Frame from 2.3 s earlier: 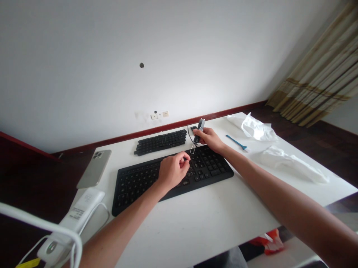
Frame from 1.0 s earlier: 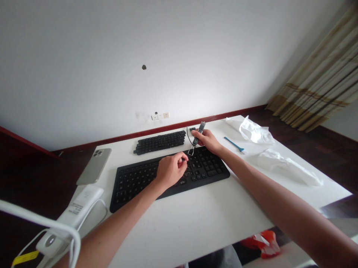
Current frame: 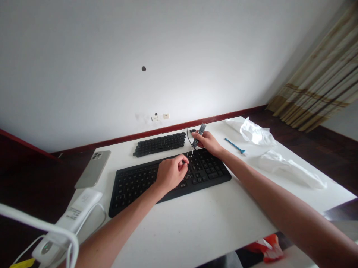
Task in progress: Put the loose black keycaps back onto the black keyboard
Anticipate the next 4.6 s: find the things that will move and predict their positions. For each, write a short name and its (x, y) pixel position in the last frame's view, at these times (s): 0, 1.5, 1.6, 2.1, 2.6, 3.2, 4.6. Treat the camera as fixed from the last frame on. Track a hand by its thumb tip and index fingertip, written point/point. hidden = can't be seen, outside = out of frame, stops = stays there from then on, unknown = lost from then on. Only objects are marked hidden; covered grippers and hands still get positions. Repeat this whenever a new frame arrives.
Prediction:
black wire keycap puller: (199, 136) (198, 136) (199, 136) (200, 135) (203, 134) (204, 140) (198, 157)
left hand: (185, 164)/(187, 165) (185, 164)/(187, 165) (185, 165)/(187, 166) (185, 165)/(187, 165) (193, 179)/(189, 173) (196, 191)/(194, 180) (193, 192)/(197, 181)
right hand: (191, 132)/(200, 139) (191, 132)/(200, 141) (191, 132)/(200, 141) (192, 135)/(195, 138) (197, 140)/(195, 136) (196, 137)/(198, 136) (186, 152)/(201, 159)

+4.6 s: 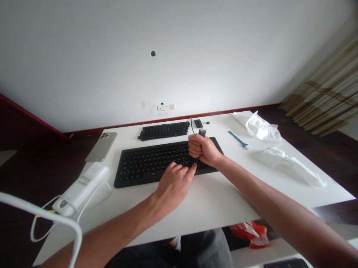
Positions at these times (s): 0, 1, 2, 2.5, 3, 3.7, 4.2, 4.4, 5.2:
black wire keycap puller: (200, 143) (198, 147) (201, 144) (197, 152) (199, 144) (184, 158) (201, 148) (208, 148) (207, 153)
left hand: (191, 176)/(196, 166) (190, 179)/(196, 168) (192, 181)/(196, 168) (191, 180)/(195, 168) (193, 181)/(196, 167) (190, 182)/(188, 185) (192, 184)/(196, 168) (192, 183)/(197, 168) (194, 173)/(194, 161)
right hand: (188, 137)/(202, 145) (183, 145)/(198, 151) (190, 142)/(204, 145) (182, 158)/(200, 162) (187, 143)/(202, 147) (174, 155)/(189, 162) (187, 143)/(202, 153) (196, 141)/(211, 152) (198, 142)/(207, 154)

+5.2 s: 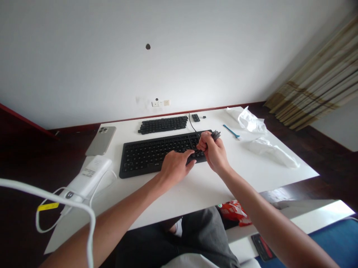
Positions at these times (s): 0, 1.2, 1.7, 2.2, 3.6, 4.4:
black wire keycap puller: (208, 141) (208, 148) (215, 149) (215, 150) (215, 158) (195, 141)
left hand: (195, 161)/(194, 152) (194, 157)/(193, 156) (194, 157)/(195, 153) (194, 157)/(194, 154) (196, 158)/(195, 154) (193, 151)/(190, 130)
right hand: (201, 132)/(208, 143) (195, 157)/(194, 156) (198, 156)/(198, 154) (197, 156)/(198, 154) (200, 154)/(196, 158) (184, 141)/(186, 146)

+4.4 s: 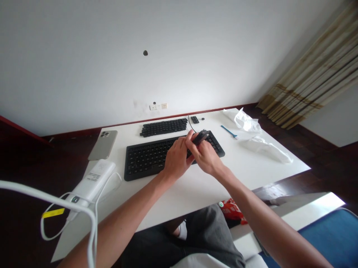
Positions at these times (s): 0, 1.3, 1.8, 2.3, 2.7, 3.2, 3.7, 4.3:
black wire keycap puller: (197, 141) (169, 130) (170, 129) (171, 131) (181, 132) (202, 121) (205, 119) (204, 119)
left hand: (195, 151)/(192, 131) (177, 135)/(178, 135) (178, 136)/(178, 136) (179, 136)/(178, 136) (182, 141)/(181, 138) (185, 145)/(185, 136) (189, 152)/(192, 153) (188, 153)/(192, 154)
right hand: (188, 141)/(189, 146) (205, 122)/(203, 122) (202, 121)/(200, 121) (204, 118)/(203, 119) (188, 145)/(182, 133) (196, 119)/(197, 126) (201, 116)/(203, 123) (201, 116)/(203, 123)

